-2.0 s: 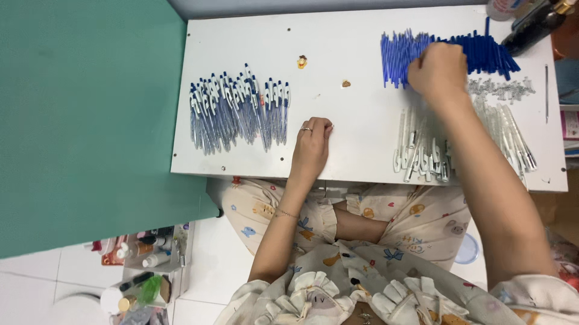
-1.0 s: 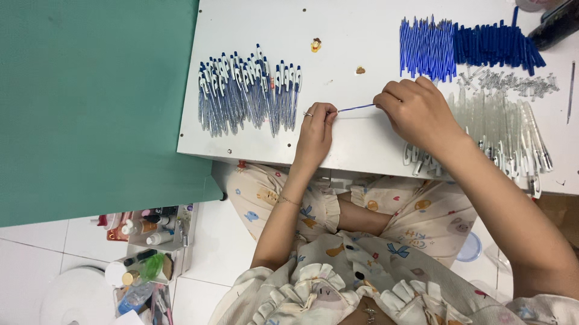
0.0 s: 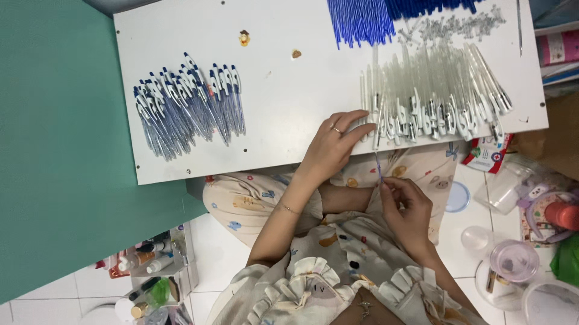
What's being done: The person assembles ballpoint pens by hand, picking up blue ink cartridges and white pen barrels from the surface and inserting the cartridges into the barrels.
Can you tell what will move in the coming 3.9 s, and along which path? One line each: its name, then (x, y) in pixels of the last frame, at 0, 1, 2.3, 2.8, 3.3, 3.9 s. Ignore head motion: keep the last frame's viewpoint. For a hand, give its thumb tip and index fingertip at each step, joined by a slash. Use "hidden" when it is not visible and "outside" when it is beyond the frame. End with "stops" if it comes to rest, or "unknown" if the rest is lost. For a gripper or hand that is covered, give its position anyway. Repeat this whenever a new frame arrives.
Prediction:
clear pen barrel with white clip: (375, 116) (389, 152) (301, 163) (303, 144) (323, 132) (337, 136)
dark blue pen plunger: hidden hidden hidden outside (376, 116) (378, 138)
left hand: (355, 134)/(372, 125) (390, 166)/(396, 168) (303, 170)/(302, 153) (303, 149)/(306, 142) (319, 147)/(327, 119) (346, 142)/(337, 126)
right hand: (386, 183)/(383, 178) (388, 182)/(390, 170) outside outside (369, 134)/(356, 118) (360, 162)/(358, 137)

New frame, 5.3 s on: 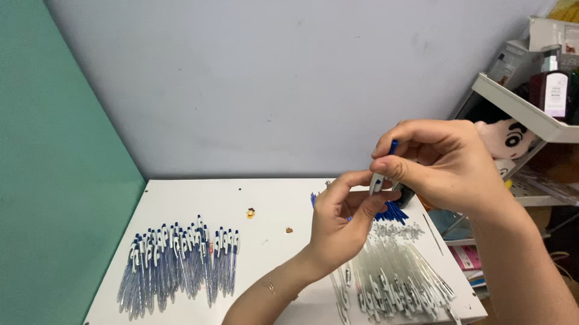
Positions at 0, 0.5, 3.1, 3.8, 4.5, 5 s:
clear pen barrel with white clip: (376, 184) (378, 204) (320, 180) (323, 177) (263, 187) hidden
dark blue pen plunger: (392, 152) (391, 166) (324, 152) (327, 151) (263, 160) hidden
left hand: (382, 197)/(379, 179) (385, 214)/(385, 185) (322, 185)/(324, 166) (326, 183)/(326, 166) (267, 204)/(261, 187) (213, 246)/(206, 239)

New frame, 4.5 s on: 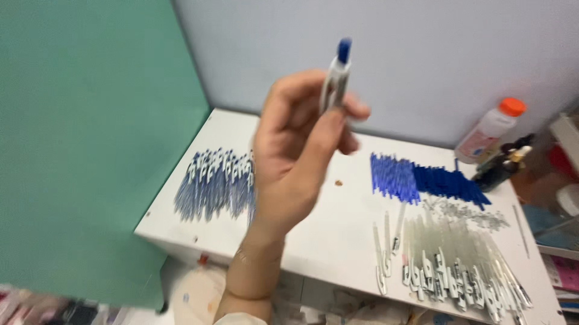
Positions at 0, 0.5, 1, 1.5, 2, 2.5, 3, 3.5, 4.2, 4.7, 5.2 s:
clear pen barrel with white clip: (379, 259) (379, 259) (379, 259) (365, 249) (358, 244) stops
blue ink cartridge: hidden hidden hidden hidden hidden hidden hidden hidden (449, 196) (452, 204) (419, 179)
blue ink cartridge: hidden hidden hidden hidden hidden hidden hidden hidden (447, 196) (450, 205) (413, 192)
left hand: (334, 119)/(331, 94) (260, 183)/(255, 175) (277, 183)/(277, 169) (359, 232)/(371, 233) (396, 191)/(408, 193) (398, 175)/(416, 176) (398, 170)/(392, 169) (387, 160)/(386, 161) (428, 200)/(433, 198) (439, 202)/(433, 200) (417, 184)/(410, 185)

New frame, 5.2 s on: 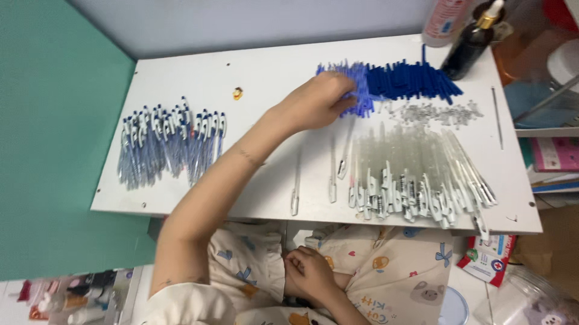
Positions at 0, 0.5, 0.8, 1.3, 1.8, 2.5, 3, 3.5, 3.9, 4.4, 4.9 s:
blue ink cartridge: (351, 95) (298, 105) (390, 110) (427, 123) (427, 119) (280, 131) (275, 62) (253, 47) (267, 52) (277, 54) (286, 63)
blue ink cartridge: (352, 111) (297, 107) (388, 112) (425, 123) (424, 121) (278, 134) (272, 64) (246, 49) (259, 53) (271, 54) (277, 65)
left hand: (350, 101)/(342, 105) (306, 115)/(295, 119) (377, 107)/(380, 109) (415, 114)/(426, 114) (422, 111)/(413, 110) (278, 132)/(285, 128) (288, 70)/(291, 61) (259, 58)/(268, 64) (265, 60)/(284, 62) (273, 68)/(278, 70) (279, 80)/(276, 90)
right hand: (286, 261)/(288, 264) (285, 260)/(287, 264) (287, 260)/(289, 264) (288, 262)/(290, 264) (288, 263)/(290, 263) (285, 261)/(287, 264) (342, 209)/(340, 208) (383, 110)/(383, 115) (306, 125)/(303, 123) (300, 102)/(298, 99) (302, 42)/(304, 39)

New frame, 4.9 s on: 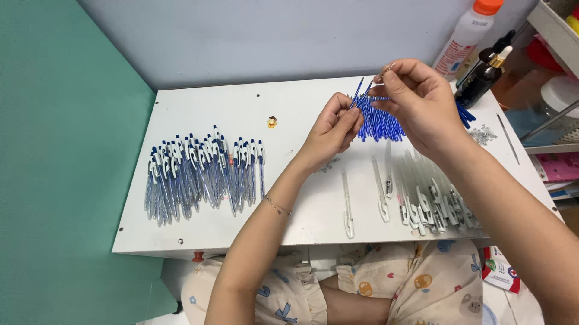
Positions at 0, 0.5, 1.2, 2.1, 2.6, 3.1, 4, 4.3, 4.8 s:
clear pen barrel with white clip: (347, 204) (347, 204) (347, 204) (350, 207) (375, 180) (376, 180) (381, 110) (365, 107) (362, 113)
blue ink cartridge: (365, 94) (366, 96) (361, 103) (428, 225) (432, 208) (425, 210) (375, 120) (361, 118) (356, 121)
blue ink cartridge: (356, 96) (357, 97) (354, 100) (359, 176) (350, 146) (351, 147) (352, 124) (348, 115) (344, 112)
left hand: (357, 109)/(351, 117) (358, 110)/(353, 117) (356, 110)/(349, 118) (335, 188)/(354, 189) (360, 169)/(360, 166) (360, 169)/(361, 166) (364, 136)/(369, 141) (356, 129)/(358, 135) (347, 130)/(351, 137)
right hand: (388, 76)/(388, 74) (383, 79)/(384, 78) (368, 96)/(370, 92) (435, 213)/(430, 217) (438, 216)/(435, 211) (430, 216)/(425, 212) (447, 53)/(446, 64) (404, 115)/(405, 101) (397, 112)/(396, 101)

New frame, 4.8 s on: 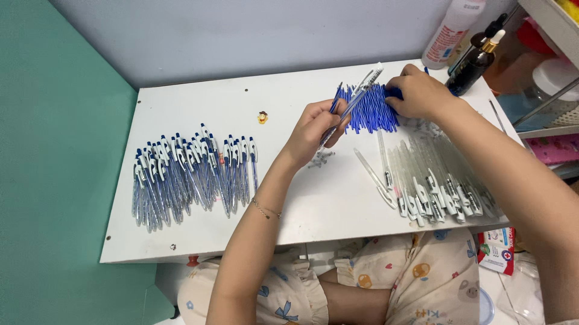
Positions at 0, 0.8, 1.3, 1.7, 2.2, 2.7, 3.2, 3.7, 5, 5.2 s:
clear pen barrel with white clip: (355, 101) (357, 96) (357, 100) (367, 102) (372, 105) (373, 109) (376, 113) (375, 115) (226, 148) hidden
blue ink cartridge: (336, 101) (336, 110) (344, 119) (350, 121) (355, 124) (359, 130) (363, 134) (364, 137) (259, 166) (228, 178)
dark blue pen plunger: (394, 92) (428, 51) (417, 63) (414, 47) (404, 56) (399, 62) (392, 66) (394, 67) hidden hidden
left hand: (340, 120)/(344, 127) (355, 119)/(349, 127) (363, 115)/(371, 113) (367, 120)/(368, 116) (368, 124)/(370, 120) (367, 131)/(372, 129) (372, 134)/(376, 131) (373, 137)/(380, 135) (251, 173)/(247, 173) (219, 188)/(207, 181)
right hand: (389, 100)/(388, 87) (423, 36)/(419, 30) (409, 73)/(410, 48) (412, 51)/(408, 27) (401, 57)/(395, 30) (397, 70)/(396, 49) (389, 79)/(375, 62) (392, 75)/(385, 74) (408, 243)/(403, 201) (411, 263)/(413, 222)

